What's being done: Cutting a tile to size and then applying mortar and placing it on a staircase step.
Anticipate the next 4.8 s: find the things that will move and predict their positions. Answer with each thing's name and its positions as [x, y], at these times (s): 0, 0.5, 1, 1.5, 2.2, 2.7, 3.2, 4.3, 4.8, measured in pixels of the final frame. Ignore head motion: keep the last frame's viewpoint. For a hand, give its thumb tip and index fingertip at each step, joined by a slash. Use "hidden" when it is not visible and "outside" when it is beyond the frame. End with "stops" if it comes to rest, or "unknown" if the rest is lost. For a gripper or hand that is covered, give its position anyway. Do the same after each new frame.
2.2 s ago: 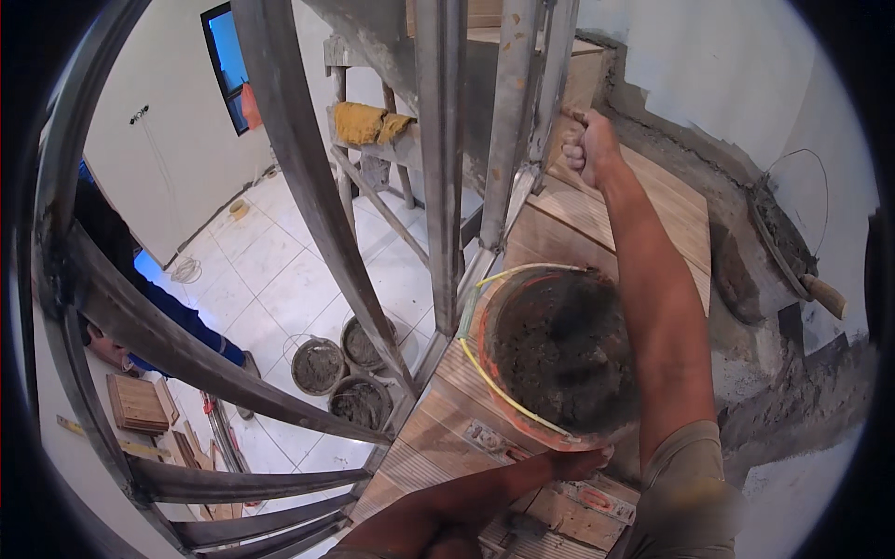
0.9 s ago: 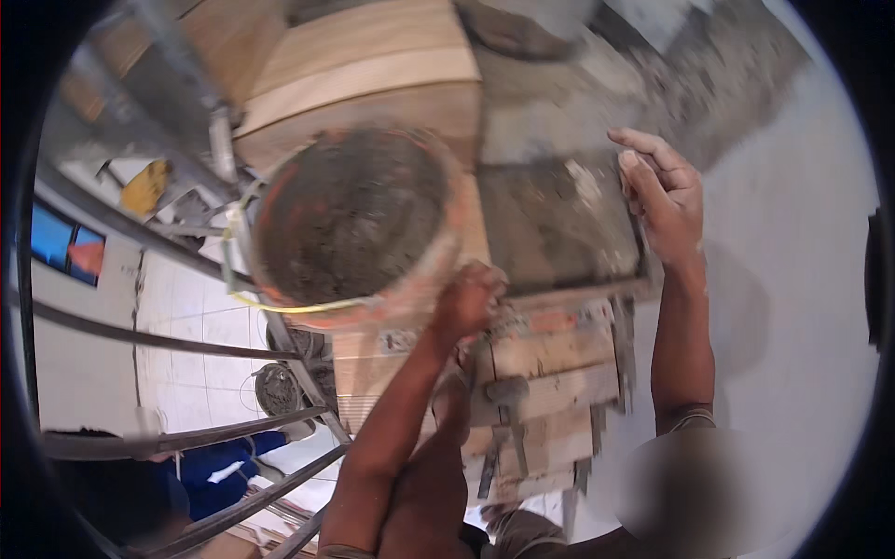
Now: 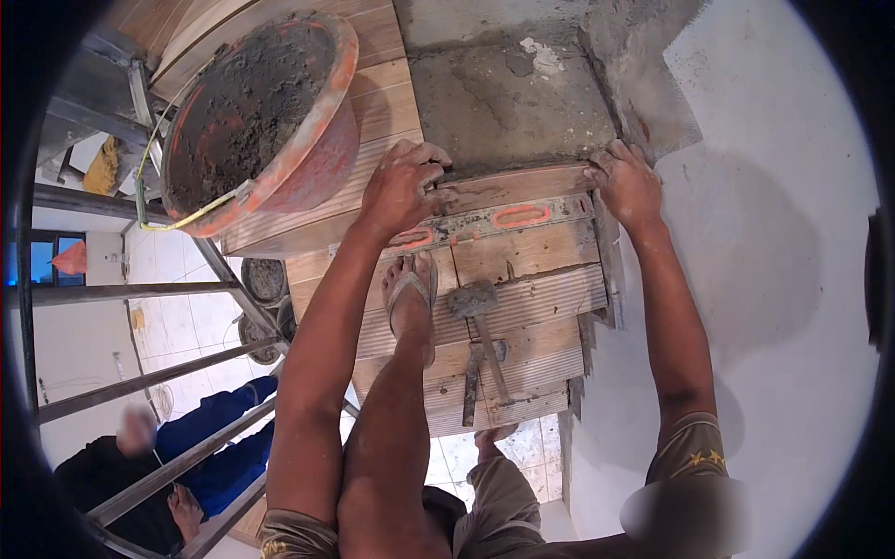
left hand: [447, 197]/[441, 177] [441, 200]/[435, 184] [437, 201]/[432, 181] [438, 196]/[427, 181] [434, 202]/[435, 170] [429, 203]/[430, 182] [434, 197]/[445, 176] [441, 196]/[439, 177] [441, 194]/[441, 175]
right hand: [594, 175]/[599, 159] [591, 174]/[597, 159] [587, 194]/[605, 168] [543, 231]/[542, 229] [597, 189]/[611, 159] [586, 187]/[588, 159] [560, 182]/[561, 160] stops

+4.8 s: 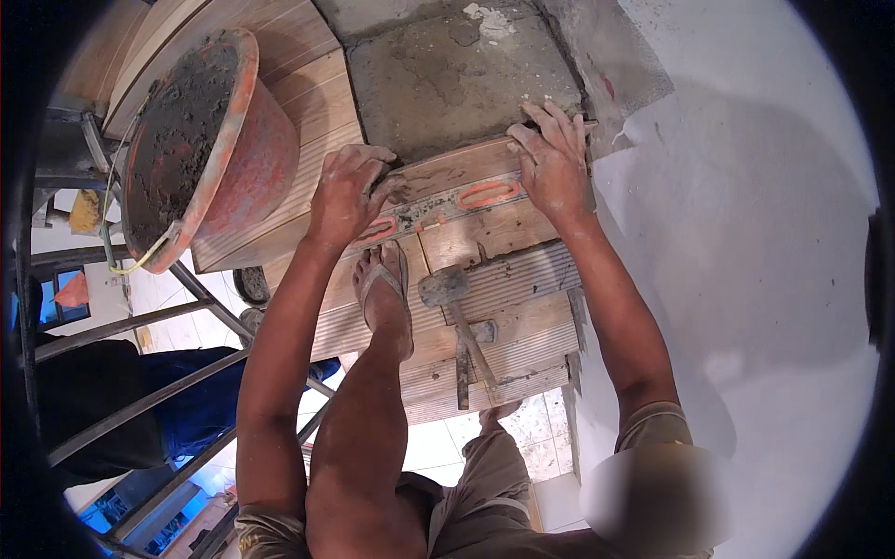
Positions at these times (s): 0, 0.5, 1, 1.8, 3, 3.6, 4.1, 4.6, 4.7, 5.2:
wood-look tile with mortar on its back: [468, 166] [486, 158] [484, 161] [484, 162] [474, 171] [447, 180] [437, 184] [442, 181] [438, 180] [450, 175]
spirit level with orange grips: [435, 210] [436, 209] [456, 258] [444, 259] stops
left hand: [390, 184]/[387, 164] [386, 184]/[386, 162] [395, 178]/[385, 153] [398, 173]/[385, 152] [381, 178]/[384, 157] [360, 181]/[377, 149] [373, 187]/[386, 153] [379, 173]/[379, 146] stops
right hand: [526, 149]/[517, 128] [473, 225]/[477, 206] [490, 276]/[493, 255] [455, 212]/[467, 209] [546, 88]/[558, 79] [542, 327]/[545, 315] [540, 363]/[542, 352] [523, 361]/[523, 351] [520, 361]/[521, 350] [518, 361]/[517, 357]

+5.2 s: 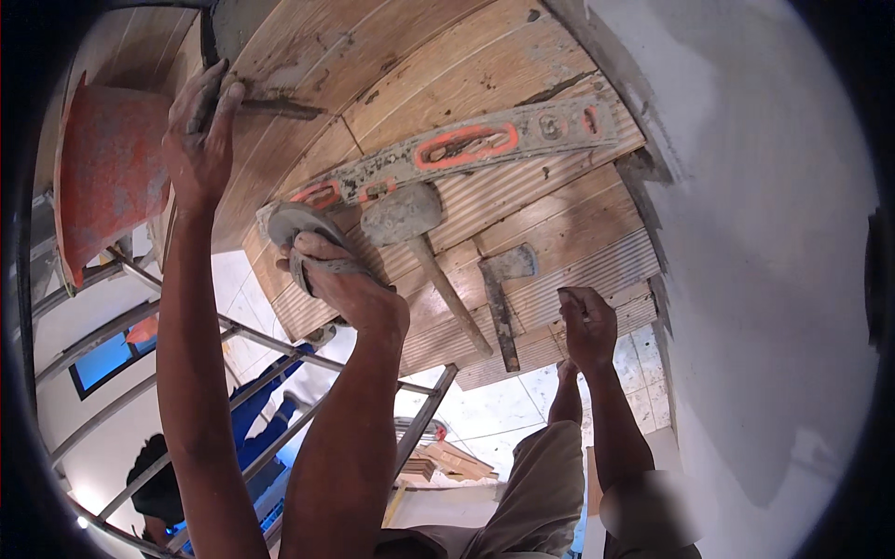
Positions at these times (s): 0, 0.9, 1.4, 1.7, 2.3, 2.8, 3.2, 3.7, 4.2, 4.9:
wood-look tile with mortar on its back: [343, 49] [360, 22] [354, 18] [352, 23] [347, 38] [345, 39] [345, 37] [357, 4] outside [406, 23]
left hand: [233, 89]/[223, 68] [237, 92]/[216, 71] [248, 104]/[221, 68] [244, 112]/[219, 70] [246, 105]/[220, 66] [246, 106]/[218, 67] [246, 107]/[218, 67] [252, 90]/[221, 69] [270, 104]/[230, 81] [297, 143]/[338, 138]
right hand: [566, 299]/[565, 293] [561, 286]/[570, 264] [553, 289]/[561, 270] [564, 296]/[571, 278] [565, 305]/[571, 290] [565, 304]/[571, 288] [564, 304]/[569, 288] [573, 278]/[581, 257] outside outside

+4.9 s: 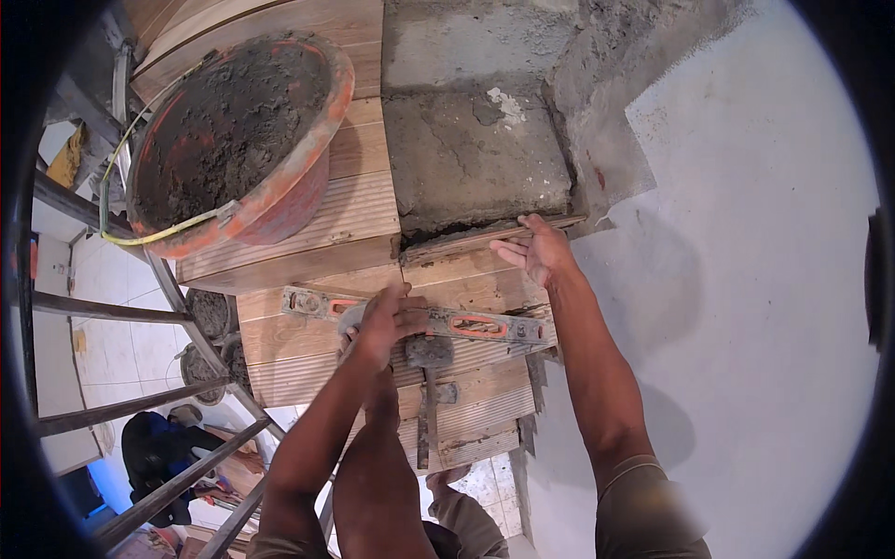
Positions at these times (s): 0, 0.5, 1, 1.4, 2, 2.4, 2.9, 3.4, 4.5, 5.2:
wood-look tile with mortar on its back: [482, 242] [479, 248] [503, 297] [496, 347] [498, 349] [492, 351] [498, 355] [494, 353] [478, 320] [454, 219]
left hand: [406, 284]/[412, 287] [409, 263]/[426, 263] [401, 347]/[412, 356] [402, 323]/[421, 270] [503, 172]/[484, 115] [478, 153]/[466, 83] [484, 146]/[458, 99] [442, 211]/[404, 163] [326, 293]/[389, 276] [325, 258]/[410, 226]
right hand: [527, 213]/[518, 219] [525, 224]/[516, 226] [556, 297]/[550, 297] [554, 373]/[549, 362] [550, 397]/[545, 389] [543, 397]/[538, 376] [539, 398]/[537, 387] [532, 398]/[529, 383] [541, 367]/[538, 326] [532, 215]/[514, 199]

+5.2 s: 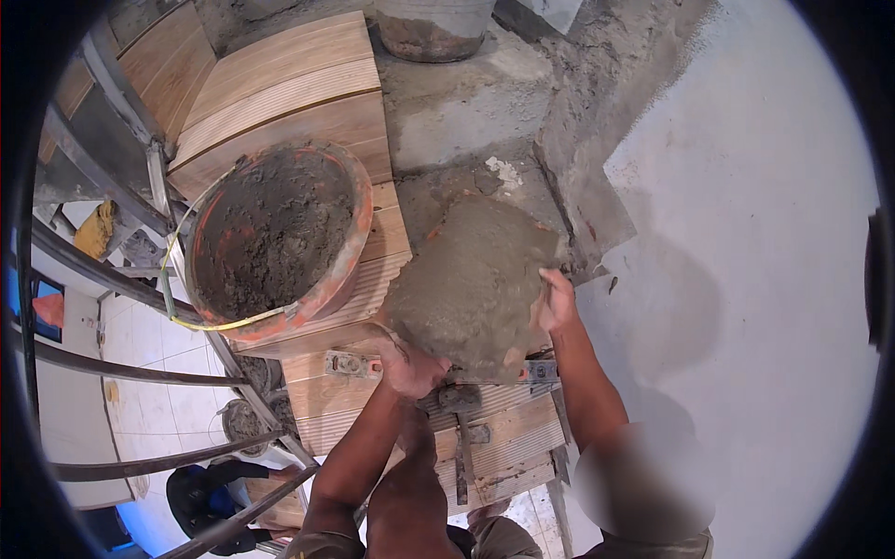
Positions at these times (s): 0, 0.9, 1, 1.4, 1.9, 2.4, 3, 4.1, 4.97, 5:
wood-look tile with mortar on its back: [473, 286] [503, 268] [505, 268] [504, 266] [507, 265] [511, 252] [504, 252] [506, 259] [509, 242] [510, 241]
trowel with wooden handle: hidden hidden hidden hidden hidden hidden outside [543, 339] [517, 294] [518, 291]
left hand: [369, 331]/[436, 297] [437, 324]/[491, 323] [437, 325]/[490, 327] [441, 331]/[487, 336] [462, 333]/[498, 338] [467, 327]/[494, 333] [468, 322]/[491, 325] [435, 316]/[481, 327] [447, 314]/[493, 317] [450, 313]/[494, 316]
right hand: [540, 272]/[524, 258] [568, 330]/[549, 328] [566, 337]/[548, 337] [545, 355]/[541, 346] [570, 346]/[552, 343] [591, 314]/[575, 312] outside [537, 403]/[554, 387] [519, 336]/[539, 323] [519, 330]/[539, 319]

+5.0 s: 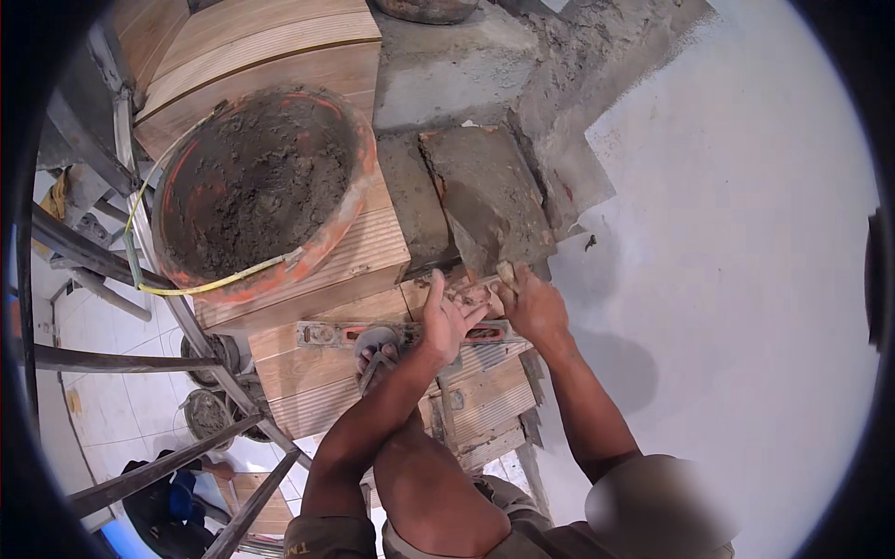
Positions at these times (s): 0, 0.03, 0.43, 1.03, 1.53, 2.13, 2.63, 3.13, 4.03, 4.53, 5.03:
wood-look tile with mortar on its back: [487, 198] [487, 198] [489, 196] [493, 192] [495, 193] [501, 196] [499, 199] [508, 206] [491, 192] [493, 197] [495, 201]
trowel with wooden handle: [492, 252] [493, 248] [500, 240] [481, 208] [462, 185] [464, 187] [451, 183] [466, 169] [499, 198] [507, 224] [505, 257]
left hand: [426, 272]/[469, 275] [430, 271]/[470, 274] [467, 267]/[477, 275] [476, 270]/[477, 279] [470, 267]/[465, 277] [482, 276]/[481, 285] [480, 284]/[480, 279] [487, 279]/[484, 275] [484, 281]/[486, 286] [465, 271]/[471, 268] [432, 252]/[443, 248]
right hand: [500, 292]/[518, 279] [499, 286]/[518, 274] [506, 286]/[519, 278] [482, 247]/[499, 239] [460, 217]/[476, 215] [461, 230]/[480, 215] [449, 226]/[461, 212] [438, 201]/[450, 202] [491, 227]/[496, 230] [501, 272]/[516, 259] [502, 311]/[513, 284]

